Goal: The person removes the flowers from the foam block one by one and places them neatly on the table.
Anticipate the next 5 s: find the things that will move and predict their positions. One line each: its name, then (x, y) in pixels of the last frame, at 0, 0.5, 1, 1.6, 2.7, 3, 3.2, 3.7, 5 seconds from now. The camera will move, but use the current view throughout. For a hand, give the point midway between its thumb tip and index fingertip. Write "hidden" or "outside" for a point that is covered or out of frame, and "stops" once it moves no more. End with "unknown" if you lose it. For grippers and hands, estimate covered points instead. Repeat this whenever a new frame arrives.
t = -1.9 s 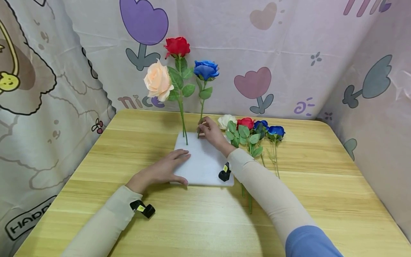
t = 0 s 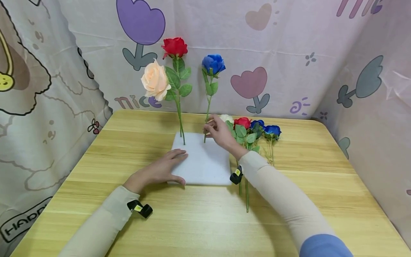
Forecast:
bright blue artificial rose: (211, 96) (213, 98) (220, 99) (228, 101) (247, 107) (253, 109) (256, 111) (267, 117) (295, 139)
right hand: (201, 124) (205, 126) (211, 127) (221, 129) (240, 135) (246, 137) (249, 139) (261, 145) (293, 163)

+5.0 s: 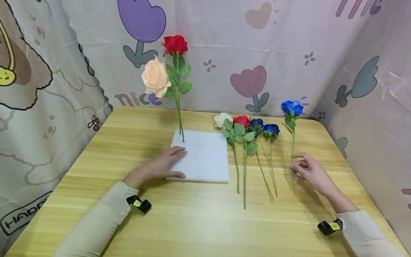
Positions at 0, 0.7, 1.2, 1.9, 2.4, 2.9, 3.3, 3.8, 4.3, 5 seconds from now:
bright blue artificial rose: (293, 137) (293, 146) (290, 151) stops
right hand: (290, 161) (291, 170) (289, 173) (289, 173) (290, 169) (290, 161) (279, 156) (258, 151) (240, 148) (217, 141)

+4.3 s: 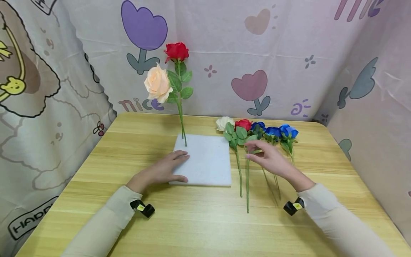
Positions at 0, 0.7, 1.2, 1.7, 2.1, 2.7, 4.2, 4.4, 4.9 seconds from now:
right hand: (242, 151) (219, 144) (206, 139) (195, 136) (188, 135) (183, 134) (178, 138) (178, 138) (179, 133)

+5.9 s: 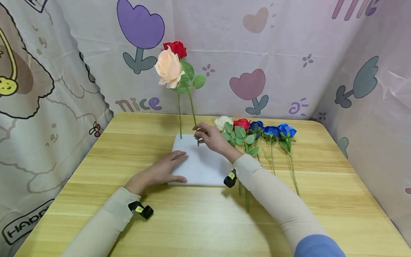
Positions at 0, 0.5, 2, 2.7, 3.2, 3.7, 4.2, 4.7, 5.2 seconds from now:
peach artificial rose: (191, 94) (198, 94) (230, 98) (243, 101) (257, 105) (271, 113) (287, 122) (300, 130) (307, 141)
right hand: (190, 132) (198, 132) (228, 136) (240, 137) (255, 142) (268, 148) (286, 156) (300, 162) (309, 172)

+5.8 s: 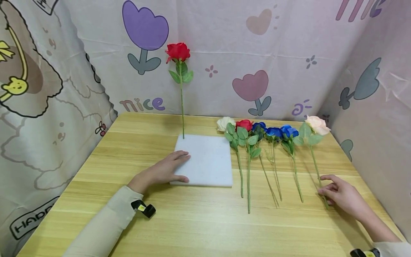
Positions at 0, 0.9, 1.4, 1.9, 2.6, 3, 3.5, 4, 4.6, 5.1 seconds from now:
peach artificial rose: (313, 154) (306, 165) stops
right hand: (318, 186) (315, 189) (313, 185) (303, 174) (277, 163) (260, 157) (243, 153) (225, 143) (208, 133) (193, 128)

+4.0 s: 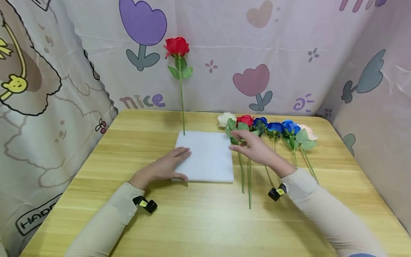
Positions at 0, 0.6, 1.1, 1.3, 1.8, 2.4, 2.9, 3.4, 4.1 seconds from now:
red artificial rose: (181, 84) (181, 84) (181, 84) (181, 84) (181, 84) (181, 84) (179, 84) (161, 88) (169, 82)
right hand: (226, 140) (208, 129) (193, 125) (189, 123) (183, 124) (179, 123) (178, 123) (173, 126) (175, 123)

